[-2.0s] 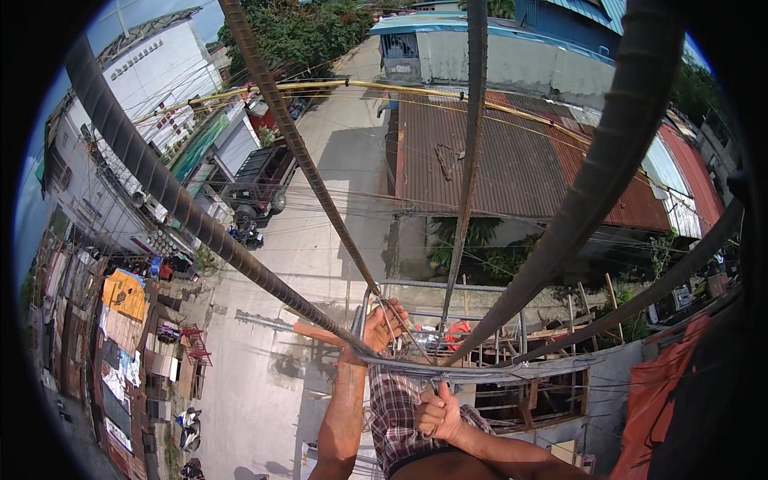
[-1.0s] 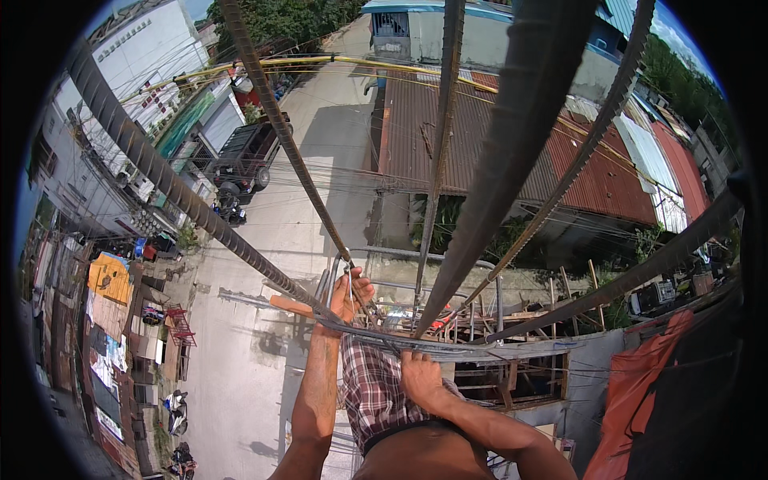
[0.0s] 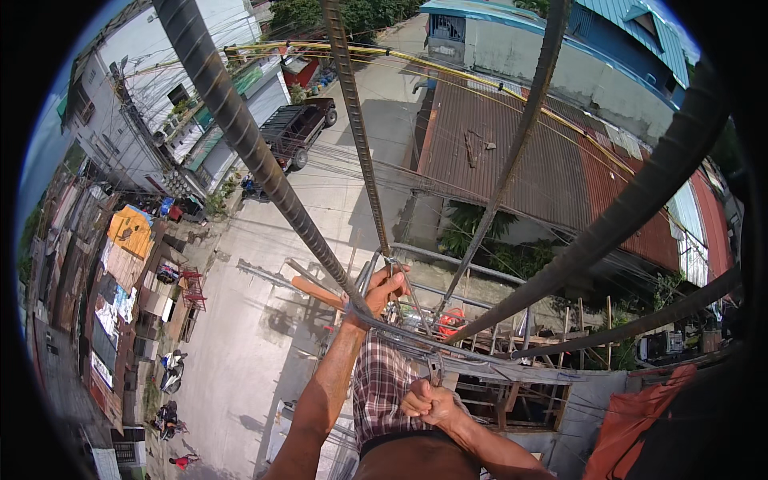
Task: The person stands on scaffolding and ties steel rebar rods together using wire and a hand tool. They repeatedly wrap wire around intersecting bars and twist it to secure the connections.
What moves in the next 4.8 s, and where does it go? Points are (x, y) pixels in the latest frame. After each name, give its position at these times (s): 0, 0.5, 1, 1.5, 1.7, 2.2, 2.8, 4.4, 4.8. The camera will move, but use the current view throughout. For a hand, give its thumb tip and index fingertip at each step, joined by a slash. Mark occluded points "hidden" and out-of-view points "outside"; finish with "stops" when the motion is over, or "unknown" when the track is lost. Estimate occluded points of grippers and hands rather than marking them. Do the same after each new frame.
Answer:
bent steel wire-twisting hook: (426, 334) (427, 324) (429, 330) (396, 367) (409, 340) (386, 359) (409, 330) (564, 305) (549, 336)
left hand: (393, 269)/(403, 277) (402, 277)/(408, 274) (400, 274)/(411, 269) (397, 278)/(400, 292) (399, 275)/(400, 294) (377, 277)/(377, 273) (407, 285)/(394, 251) (382, 312)/(379, 309) (322, 297)/(333, 302)
right hand: (429, 378)/(431, 402) (419, 372)/(436, 365) (416, 376)/(430, 365) (399, 399)/(400, 394) (418, 381)/(422, 367) (382, 390)/(396, 383) (420, 378)/(427, 373) (544, 281)/(544, 295) (538, 307)/(542, 315)

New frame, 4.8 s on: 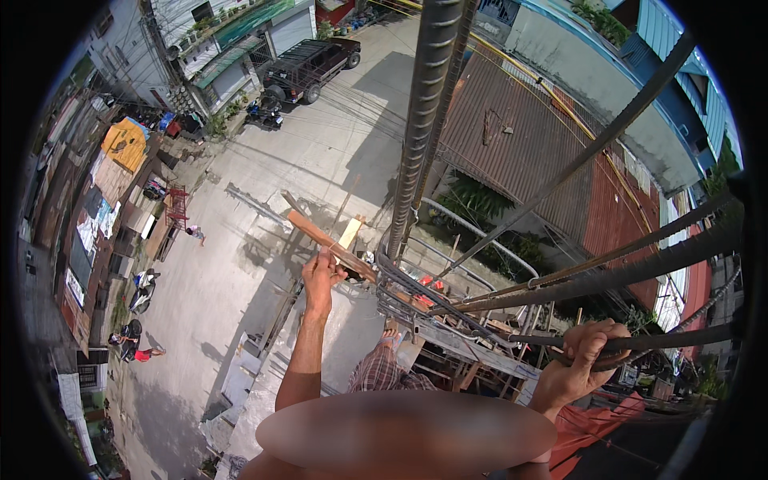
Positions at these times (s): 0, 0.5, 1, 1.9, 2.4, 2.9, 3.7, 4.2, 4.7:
bent steel wire-twisting hook: (600, 362) (691, 339) (666, 330) (622, 314) (605, 317) (642, 381) (326, 231) (322, 269) (324, 247)
thin silver tie wire: hidden hidden hidden hidden hidden (300, 140) (289, 269) (322, 279) (314, 266)
left hand: (329, 247)/(340, 254) (431, 233)/(410, 236) (438, 217)/(418, 231) (436, 174)/(413, 197) (410, 176)/(393, 198) (317, 152)/(336, 183) (259, 258)/(260, 305) (276, 228)/(297, 238) (264, 246)/(308, 262)
right hand: (601, 330)/(596, 337) (621, 346)/(620, 347) (626, 307)/(627, 318) (614, 277)/(617, 281) (599, 287)/(606, 285) (623, 376)/(627, 349) (348, 281)/(349, 288) (340, 291)/(342, 305) (343, 285)/(350, 294)

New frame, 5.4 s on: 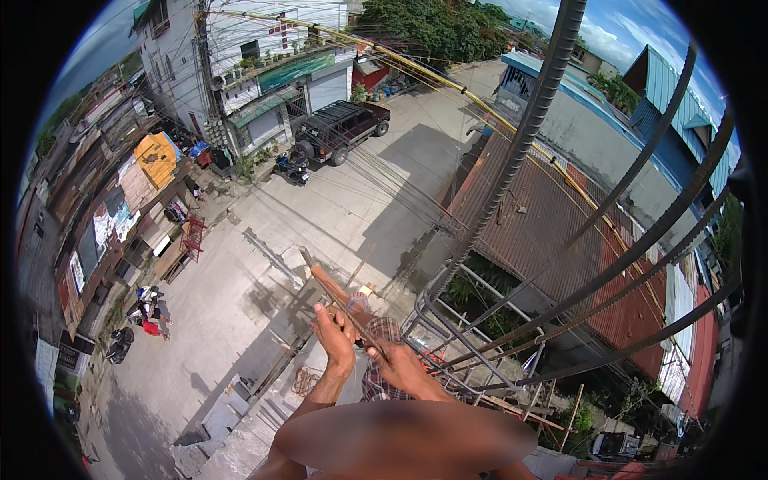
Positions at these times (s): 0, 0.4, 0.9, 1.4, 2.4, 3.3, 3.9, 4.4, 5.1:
bent steel wire-twisting hook: (364, 331) (367, 339) (377, 313) (404, 360) (451, 376) (434, 363) (433, 356) (421, 357) (375, 378)
thin silver tie wire: (358, 343) (372, 358) (369, 341) (373, 382) (394, 315) (415, 293) (422, 286) (413, 310) (408, 329)
left hand: (316, 304)/(341, 323) (353, 352)/(357, 349) (326, 332)/(342, 333) (347, 352)/(349, 373) (391, 309)/(386, 319) (394, 286)/(407, 286) (400, 275)/(406, 277) (404, 312)/(406, 306) (402, 323)/(408, 335)
right hand: (373, 351)/(378, 355) (394, 362)/(395, 359) (396, 347)/(401, 352) (399, 377)/(405, 373) (466, 402)/(464, 399) (443, 390)/(452, 399) (430, 376)/(429, 396) (412, 375)/(412, 394) (363, 408)/(355, 405)

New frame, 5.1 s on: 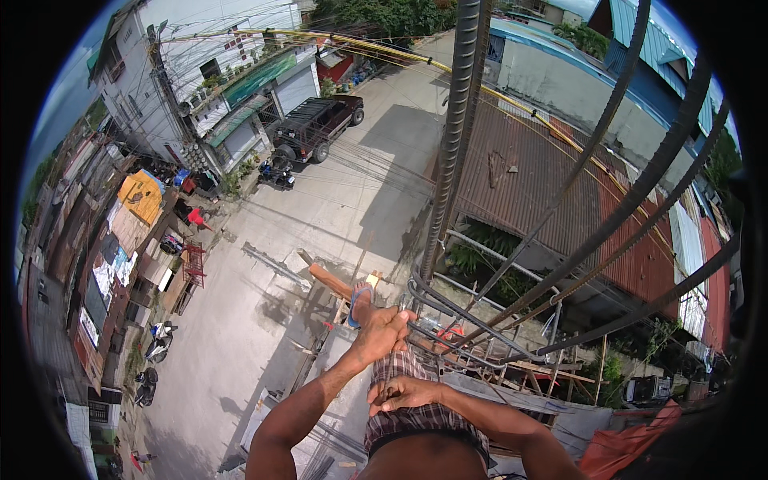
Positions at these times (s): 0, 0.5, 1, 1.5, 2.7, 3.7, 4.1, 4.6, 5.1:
bent steel wire-twisting hook: (389, 374) (341, 351) (324, 312) (321, 304) (338, 351) (329, 312) (347, 327) (344, 374) (343, 375)
thin silver tie wire: (413, 317) (401, 301) (407, 306) (407, 306) (408, 299) (410, 299) (409, 303) (401, 317) (396, 316)
left hand: (404, 311)/(414, 323) (393, 304)/(393, 326) (306, 364)/(286, 329) (277, 344)/(269, 342) (342, 423)/(318, 431) (269, 337)/(279, 343) (298, 310)/(298, 323) (311, 432)/(313, 435) (346, 444)/(325, 446)
right hand: (381, 408)/(373, 406) (308, 366)/(318, 377) (299, 303)/(288, 319) (360, 352)/(365, 344) (392, 316)/(399, 302) (395, 311)/(401, 294) (394, 318)/(401, 303) (394, 317)/(401, 310) (392, 318)/(397, 304)

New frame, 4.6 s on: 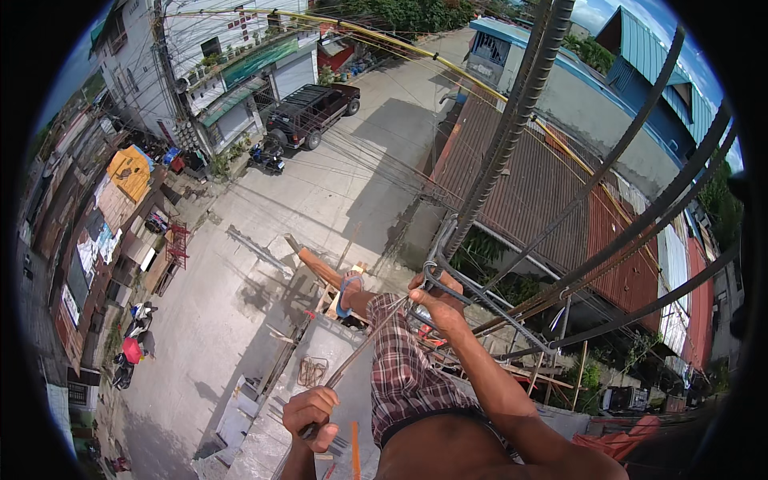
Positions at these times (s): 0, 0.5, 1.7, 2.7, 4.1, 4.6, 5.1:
bent steel wire-twisting hook: (358, 352) (356, 352) (348, 345) (364, 368) (363, 360) (341, 306) (338, 296)
thin silver tie wire: (419, 292) (413, 291) (418, 295) (414, 307) (408, 297) (419, 295) (425, 294)
left hand: (321, 418)/(319, 421) (360, 430)/(334, 434) (288, 376)/(297, 388) (317, 363)/(312, 357) (333, 376)/(314, 367) (309, 310)/(300, 343) (304, 323)/(299, 301)
right hand: (412, 292)/(417, 286) (409, 293)/(411, 279) (413, 297)/(418, 286) (439, 298)/(428, 291) (432, 300)/(422, 278) (412, 311)/(409, 293) (410, 310)/(411, 293)

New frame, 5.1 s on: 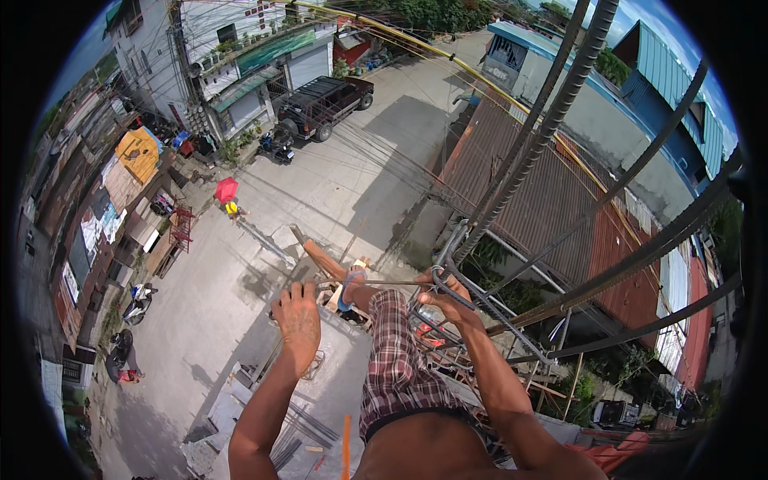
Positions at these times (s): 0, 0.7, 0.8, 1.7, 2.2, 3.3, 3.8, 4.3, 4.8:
bent steel wire-twisting hook: (344, 282) (395, 362) (398, 363) (367, 341) (338, 261) (341, 306) (338, 296) (340, 298) (349, 406)
thin silver tie wire: (431, 284) (423, 299) (423, 299) (425, 289) (419, 278) (419, 288) (418, 290) (418, 302) (418, 302)
left hand: (309, 307)/(306, 284) (385, 403)/(363, 396) (384, 408)/(368, 405) (324, 380)/(332, 374) (280, 257)/(271, 272) (288, 328)/(295, 338) (292, 316)/(283, 302) (297, 341)/(294, 320) (333, 433)/(347, 421)
right hand: (415, 299)/(417, 283) (430, 305)/(411, 279) (429, 304)/(412, 279) (420, 298)/(414, 275) (410, 304)/(403, 269) (397, 300)/(404, 289) (395, 296)/(404, 289) (400, 320)/(400, 290) (428, 320)/(415, 296)

